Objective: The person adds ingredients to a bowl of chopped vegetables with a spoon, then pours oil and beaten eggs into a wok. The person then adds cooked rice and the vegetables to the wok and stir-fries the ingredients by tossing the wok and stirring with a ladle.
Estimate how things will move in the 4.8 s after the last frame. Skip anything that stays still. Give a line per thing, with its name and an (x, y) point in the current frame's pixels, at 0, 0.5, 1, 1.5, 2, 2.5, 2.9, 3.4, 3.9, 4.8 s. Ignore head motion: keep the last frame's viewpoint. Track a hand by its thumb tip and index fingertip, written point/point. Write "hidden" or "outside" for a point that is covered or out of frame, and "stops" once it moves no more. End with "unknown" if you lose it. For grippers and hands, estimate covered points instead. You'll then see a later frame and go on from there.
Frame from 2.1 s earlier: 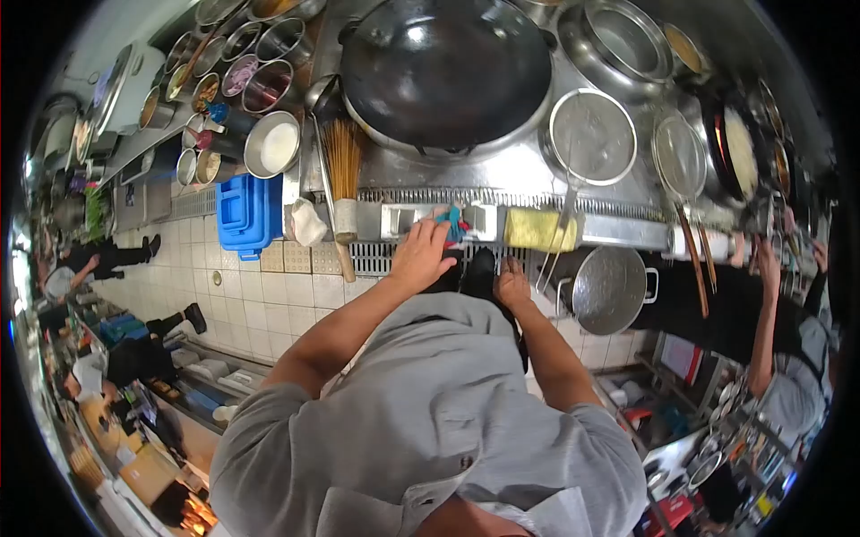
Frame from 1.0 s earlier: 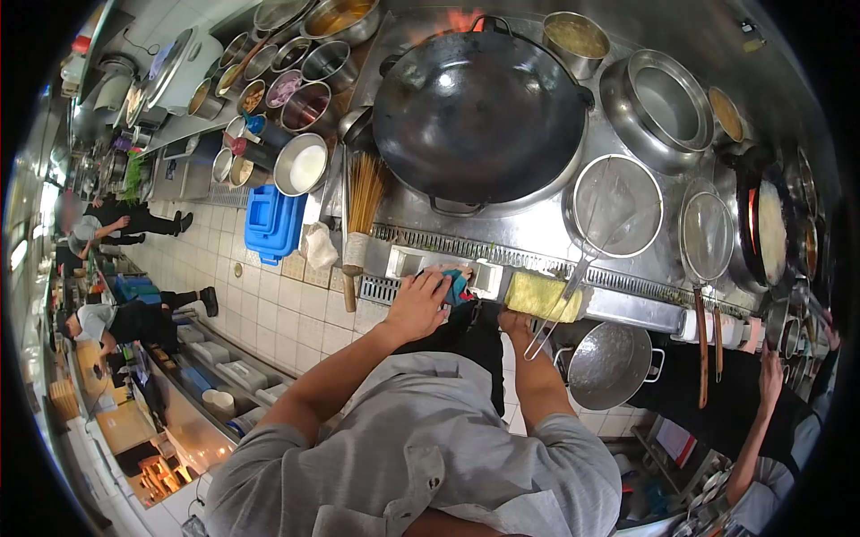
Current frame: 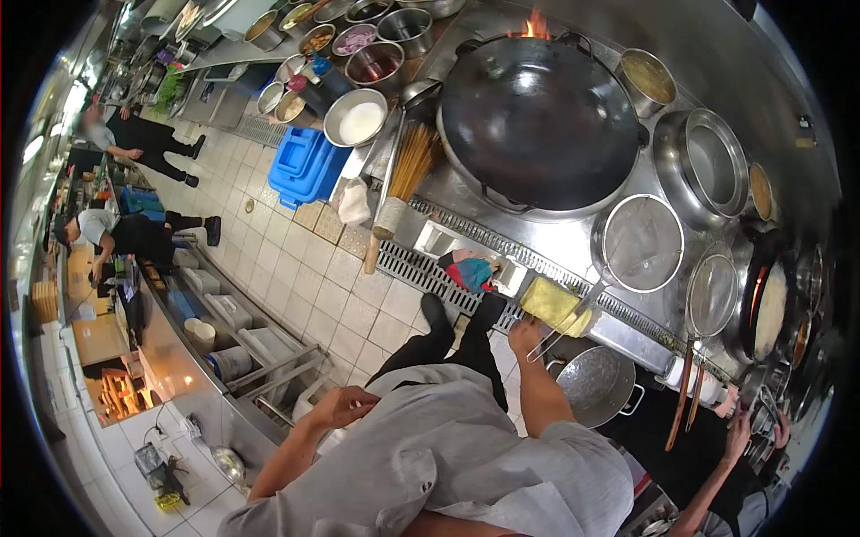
steel bowl of chopped cabbage: hidden (259, 497) (259, 497) (263, 500) (211, 443) (182, 265) (189, 178) (198, 127) (207, 116) (214, 109)
small metal spoon: hidden hidden hidden hidden hidden hidden (252, 104) (251, 92) (262, 97) (219, 97)
left hand: (373, 405)/(379, 397) (306, 410)/(310, 408) (243, 472)/(247, 463) (273, 494)/(274, 492) (231, 451)/(231, 444) (192, 297)/(198, 284) (187, 209)/(197, 199) (189, 153)/(201, 145) (198, 141)/(208, 136) (203, 135)/(215, 130)
right hand: (516, 323)/(523, 316) (470, 352)/(475, 345) (323, 345)/(328, 336) (367, 318)/(373, 313) (288, 322)/(294, 316) (240, 184)/(245, 170) (244, 124)/(246, 110) (249, 95)/(256, 94) (261, 101)/(266, 102) (219, 103)/(224, 102)

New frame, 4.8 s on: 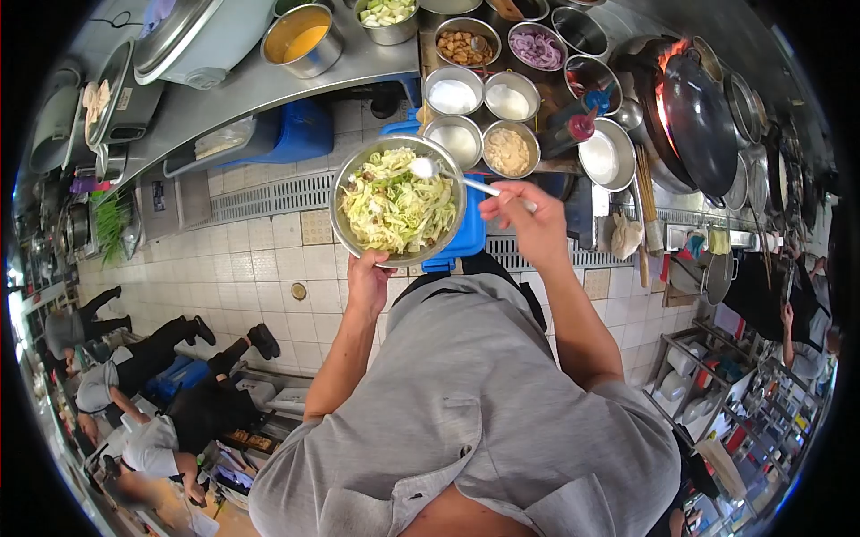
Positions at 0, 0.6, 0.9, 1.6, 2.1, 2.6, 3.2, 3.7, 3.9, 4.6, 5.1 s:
steel bowl of chopped cabbage: (398, 201) (401, 202) (407, 202) (425, 195) (425, 198) (427, 198) (405, 209) (398, 200) stops
small metal spoon: (460, 180) (525, 173) (533, 170) (539, 166) (534, 167) (506, 177) (465, 95) (492, 103) (490, 104) (485, 106) (475, 141)
left hand: (381, 253)/(377, 231) (380, 256)/(373, 231) (386, 257)/(379, 231) (400, 250)/(392, 226) (400, 254)/(393, 227) (404, 253)/(396, 227) (393, 266)/(381, 239) (386, 257)/(378, 229) (388, 257)/(380, 229) (388, 256)/(379, 228) (390, 249)/(380, 222)
right hand: (504, 196)/(494, 189) (547, 185)/(543, 178) (558, 180)/(554, 176) (569, 181)/(563, 176) (563, 183)/(556, 177) (553, 188)/(541, 185) (482, 98)/(480, 95) (514, 111)/(508, 109) (512, 113)/(507, 111) (510, 114)/(505, 111) (520, 143)/(510, 135)

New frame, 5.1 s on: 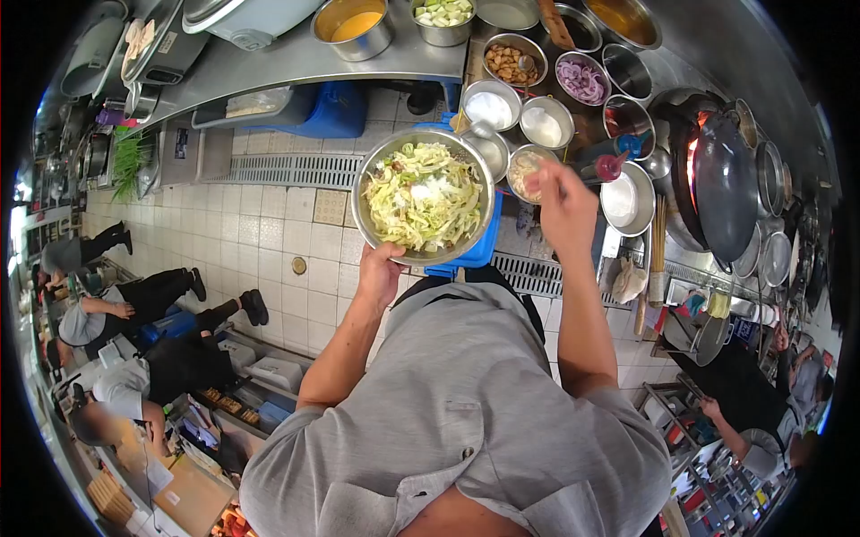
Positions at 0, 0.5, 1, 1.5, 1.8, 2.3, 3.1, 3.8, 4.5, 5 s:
steel bowl of chopped cabbage: (422, 197) (411, 212) (413, 205) (421, 213) (429, 218) (480, 319) (446, 494) (454, 500) stops
small metal spoon: (504, 160) (505, 115) (495, 165) (504, 164) (489, 173) stops
long steel ladle with wooden handle: (652, 242) (652, 242) (652, 242) (652, 242) (652, 242) (641, 222) (693, 253) (729, 298) (757, 315) (757, 314)
left hand: (399, 247)/(395, 218) (390, 264)/(385, 235) (392, 256)/(387, 229) (393, 260)/(396, 236) (409, 270)/(408, 245) (493, 372)/(481, 343) (471, 495)/(467, 493) (471, 495)/(471, 485) (679, 313)/(683, 296) (672, 314)/(675, 292)
right hand: (546, 173)/(539, 163) (527, 125)/(521, 122) (533, 187)/(523, 181) (531, 195)/(542, 190) (650, 292)/(660, 288) (632, 291)/(636, 293) (665, 308)/(662, 307) (691, 341)/(690, 344) (724, 360)/(728, 356) (725, 361)/(728, 357)

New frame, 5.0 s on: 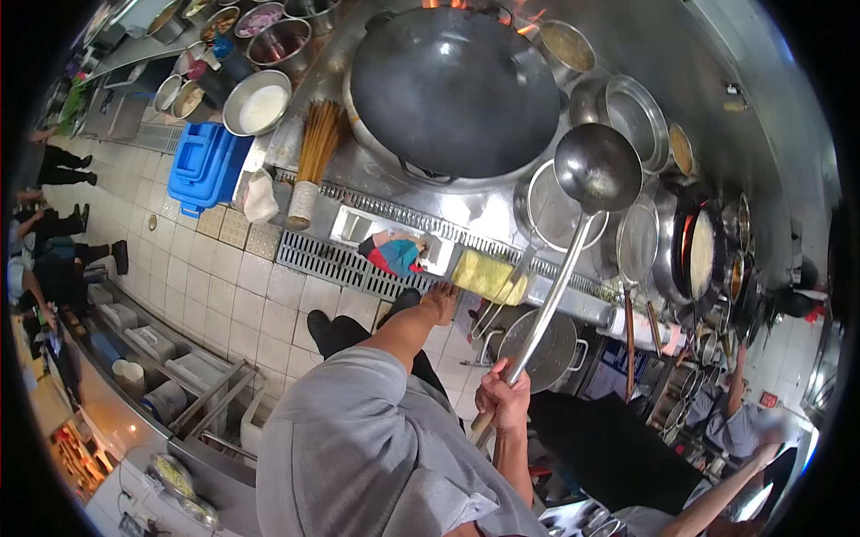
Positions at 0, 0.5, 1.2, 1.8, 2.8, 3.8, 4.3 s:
long steel ladle with wooden handle: (563, 275) (452, 73) outside outside (442, 139) (311, 80) (292, 56)
left hand: (445, 315)/(455, 285) (272, 266)/(266, 259) (249, 196)/(238, 165) (261, 202)/(245, 168) (271, 208)/(257, 171) (159, 37)/(147, 32) (156, 33)/(150, 37)
right hand: (486, 377)/(498, 371) (409, 196)/(414, 179) outside outside (434, 190)/(435, 198) (300, 158)/(308, 134) (269, 140)/(287, 123)

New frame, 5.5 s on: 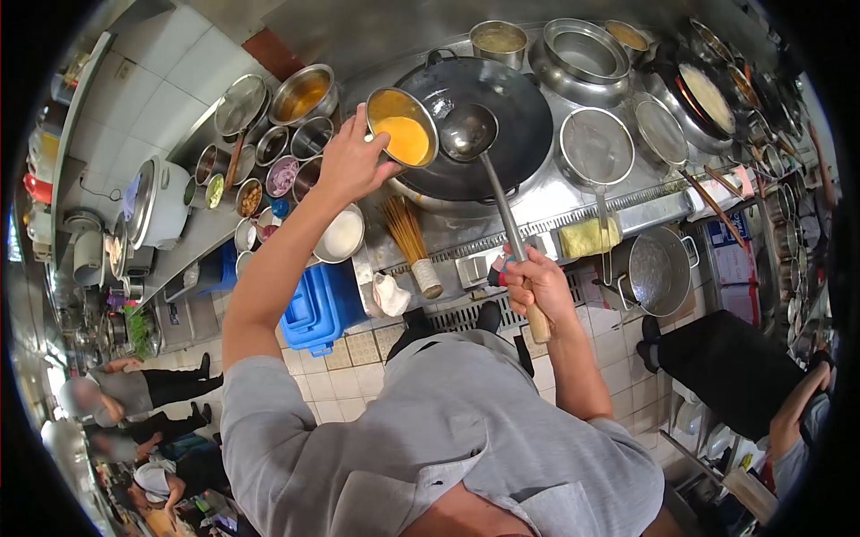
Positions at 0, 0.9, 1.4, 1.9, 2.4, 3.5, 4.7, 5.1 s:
long steel ladle with wooden handle: (501, 205) (520, 208) (514, 206) (498, 200) (483, 198) (448, 171) (510, 143) (511, 177)
steel pot of beaten egg: (399, 129) (443, 102) (434, 87) (420, 86) (405, 73) (152, 226) (217, 196) (217, 196)
left hand: (393, 166)/(383, 140) (421, 133)/(425, 109) (415, 123)/(411, 97) (404, 117)/(406, 98) (398, 107)/(387, 84) (176, 232)/(171, 239) (434, 347)/(430, 344) (560, 288)/(557, 271)
right hand: (514, 265)/(510, 251) (525, 245)/(525, 242) (523, 241)/(519, 237) (506, 235)/(505, 231) (494, 231)/(485, 227) (447, 214)/(450, 216) (534, 191)/(539, 165) (546, 224)/(544, 202)

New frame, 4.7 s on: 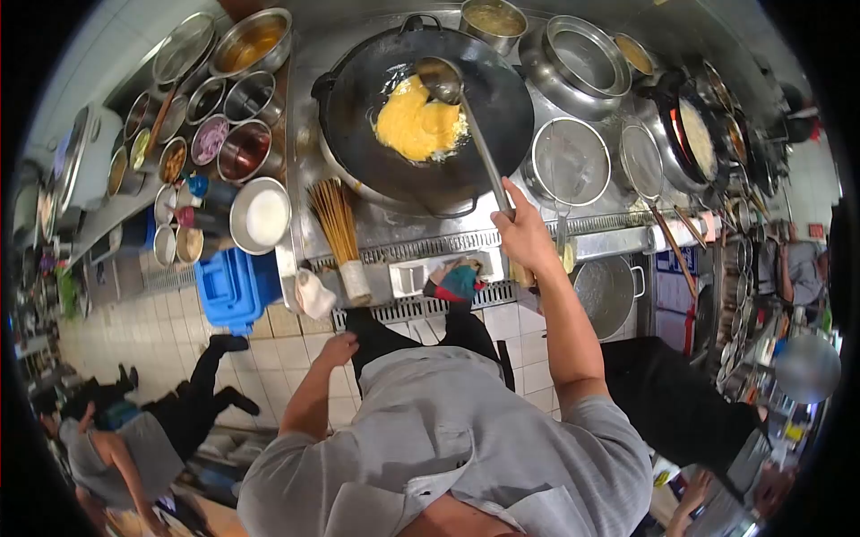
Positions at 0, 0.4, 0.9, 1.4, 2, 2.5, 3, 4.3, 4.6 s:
long steel ladle with wooden handle: (482, 152) (475, 194) (478, 200) (470, 191) (467, 169) (480, 173) (480, 184) (492, 171) (485, 252)
light grey towel: hidden hidden hidden hidden hidden (430, 290) (443, 318) (439, 288) (439, 288)
left hand: (357, 347)/(354, 341) (497, 299)/(497, 280) (487, 279)/(481, 263) (491, 280)/(484, 266) (501, 294)/(499, 279) (449, 294)/(431, 291) (443, 354)/(427, 352) outside outside/(335, 532)
right hand: (499, 217)/(510, 184) (505, 262)/(506, 230) (512, 267)/(514, 231) (511, 260)/(512, 226) (496, 218)/(491, 211) (505, 219)/(509, 222) (509, 223)/(512, 228) (503, 194)/(504, 196) (510, 278)/(513, 282)

